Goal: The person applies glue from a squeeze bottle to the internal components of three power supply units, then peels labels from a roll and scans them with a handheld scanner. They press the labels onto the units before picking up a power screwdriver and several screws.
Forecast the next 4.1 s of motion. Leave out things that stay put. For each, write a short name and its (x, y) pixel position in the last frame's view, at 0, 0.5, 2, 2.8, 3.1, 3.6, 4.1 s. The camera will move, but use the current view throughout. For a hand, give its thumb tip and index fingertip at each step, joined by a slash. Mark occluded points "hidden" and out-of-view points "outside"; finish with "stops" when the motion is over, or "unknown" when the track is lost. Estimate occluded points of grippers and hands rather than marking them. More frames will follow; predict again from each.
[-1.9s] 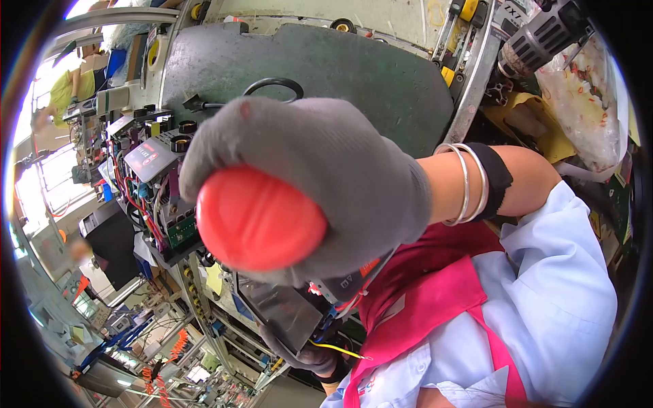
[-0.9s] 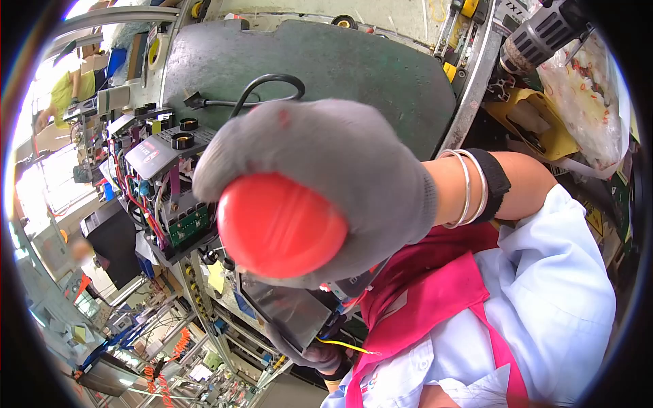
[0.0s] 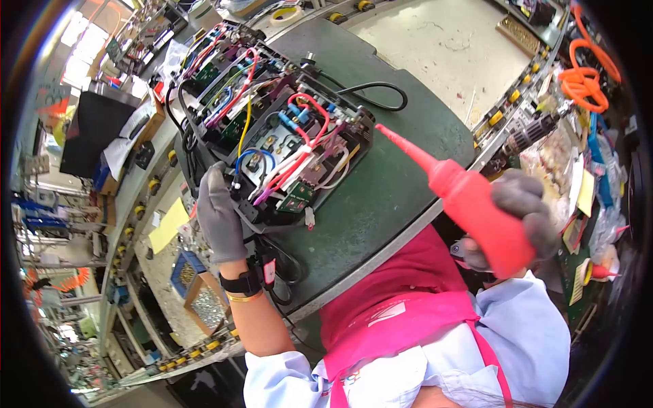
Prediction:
red squeeze glue bottle: (474, 209) (365, 184) (356, 159) (364, 168) (521, 204) (577, 262) (578, 260)
left hand: (212, 173)/(220, 166) (213, 174)/(216, 166) (214, 178)/(216, 167) (215, 174)/(215, 165) (226, 180)/(216, 161) (210, 173)/(213, 163) (209, 176)/(221, 163)
right hand: (451, 241)/(539, 221) (359, 200)/(364, 198) (362, 171)/(361, 169) (363, 174)/(364, 165) (506, 219)/(562, 184) (589, 247)/(596, 254) (584, 231)/(594, 226)

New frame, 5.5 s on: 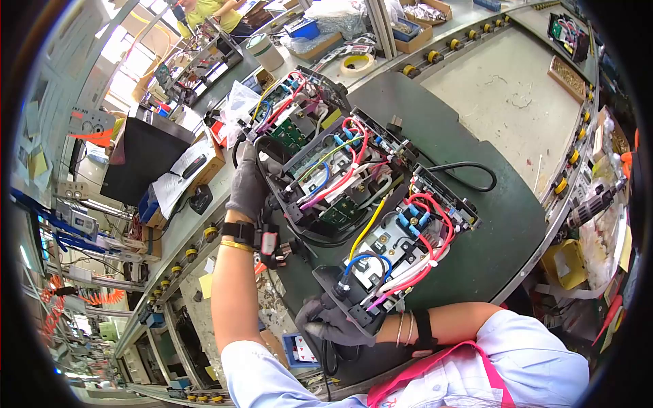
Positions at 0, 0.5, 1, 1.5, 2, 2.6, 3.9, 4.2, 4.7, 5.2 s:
open black power supply unit with yellow wire: (396, 253) (417, 245) (457, 225) (467, 232) (474, 224) (480, 172) (460, 164) (470, 171) (470, 171) (481, 170)
open black power supply unit with yellow-green wire: (332, 178) (346, 196) (377, 206) (377, 206) (377, 206) (377, 206) (377, 206) (377, 206) (406, 209) (420, 212)
open black power supply unit with cord: (294, 114) (294, 114) (294, 114) (296, 113) (300, 142) (293, 282) (287, 258) (289, 247) (319, 277) (331, 286)
left hand: (247, 143)/(273, 154) (258, 196)/(271, 197) (302, 282)/(298, 276) (256, 147)/(235, 127) (282, 183)/(284, 197) (325, 317)/(339, 319) (321, 319)/(289, 303) (335, 306)/(306, 290) (351, 328)/(343, 318) (375, 337)/(361, 328)
right hand: (308, 329)/(305, 323) (353, 345)/(348, 338) (446, 341)/(433, 337) (435, 338)/(419, 315) (459, 324)/(440, 308) (510, 276)/(503, 257) (455, 292)/(450, 277) (385, 310)/(367, 300) (447, 304)/(445, 306) (502, 251)/(539, 209)

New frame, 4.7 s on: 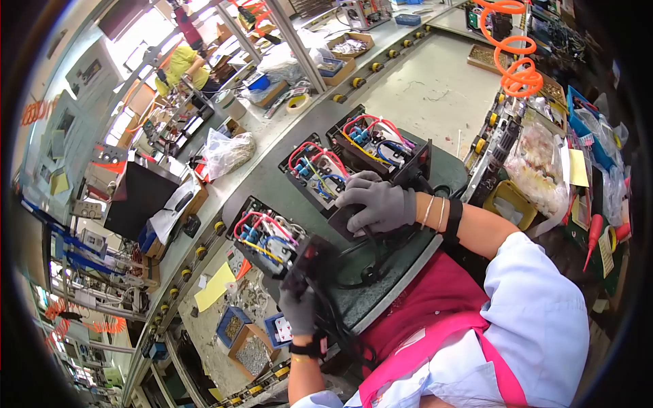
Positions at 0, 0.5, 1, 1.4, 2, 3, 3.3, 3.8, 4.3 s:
open black power supply unit with cord: (278, 245) (284, 240) (288, 229) (284, 235) stops
white barcode label strip: hidden hidden hidden hidden (560, 185) (552, 182) (555, 182) (583, 102) (464, 351)
left hand: (310, 286)/(301, 278) (324, 283)/(312, 276) (328, 277)/(312, 269) (340, 289)/(333, 284) (335, 297)/(324, 289) unknown
right hand: (357, 230)/(352, 228) (402, 192)/(403, 147) (414, 201)/(415, 164) (549, 194)/(553, 176) (577, 137)/(577, 139) (582, 142)/(583, 144) (584, 139)/(584, 140) (609, 88)/(610, 82) (422, 319)/(398, 324)

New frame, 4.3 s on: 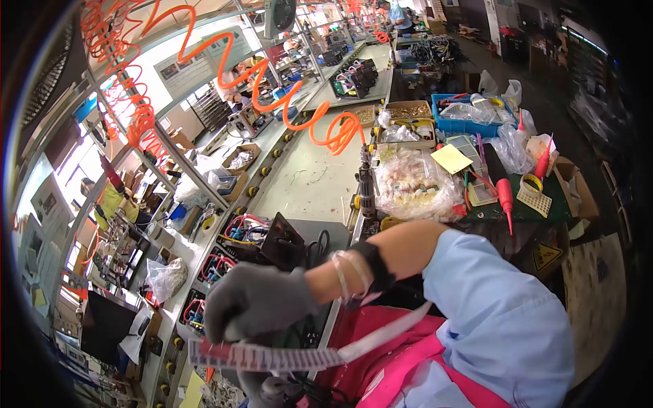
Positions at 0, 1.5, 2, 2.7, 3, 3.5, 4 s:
white barcode label strip: (301, 358) (236, 399) (242, 399) (260, 405) (268, 407) (253, 407) (256, 401)
left hand: (266, 384)/(258, 340) (250, 398)/(211, 392) outside/(206, 399) (256, 405)/(245, 397) outside outside/(246, 407) (269, 403)/(256, 402)
right hand: (237, 332)/(219, 333) (224, 384)/(226, 384) (270, 388)/(244, 385) (294, 402)/(264, 393) (302, 406)/(268, 397) (259, 406)/(243, 400) (271, 397)/(262, 396)

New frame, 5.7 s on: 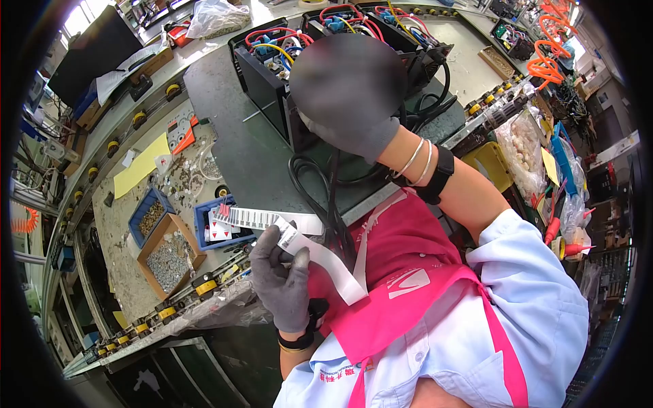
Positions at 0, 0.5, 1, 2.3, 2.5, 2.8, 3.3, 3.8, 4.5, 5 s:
left hand: (301, 253)/(271, 230) (302, 250)/(267, 230) (306, 243)/(277, 225) (304, 245)/(277, 223) (304, 247)/(278, 225) (303, 247)/(278, 224) (302, 249)/(275, 227) (298, 255)/(268, 233) (305, 251)/(276, 233) (304, 251)/(283, 238)
right hand: (306, 111)/(312, 108) (332, 141)/(326, 121) (313, 229)/(299, 217) (373, 81)/(375, 75) (372, 82)/(375, 76) (372, 81)/(376, 77) (369, 81)/(372, 76) (401, 66)/(404, 62) (308, 240)/(293, 225) (320, 244)/(316, 239)

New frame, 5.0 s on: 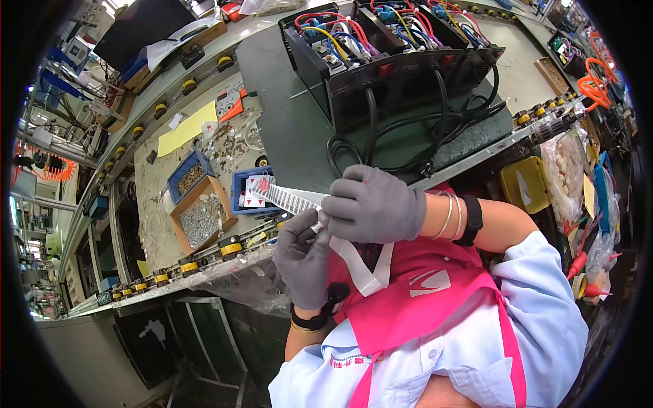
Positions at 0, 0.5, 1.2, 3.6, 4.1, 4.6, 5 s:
white barcode label strip: (321, 219) (326, 229) (341, 224) hidden hidden (462, 248) (387, 228)
flat black handheld scanner: (590, 239) (590, 239) (590, 239) (590, 239) (590, 239) (607, 225) (598, 120)
left hand: (327, 229)/(310, 213) (326, 237)/(307, 214) (344, 234)/(324, 212) unknown
right hand: (342, 225)/(339, 219) (467, 121)/(472, 116) (481, 64)/(482, 58) unknown

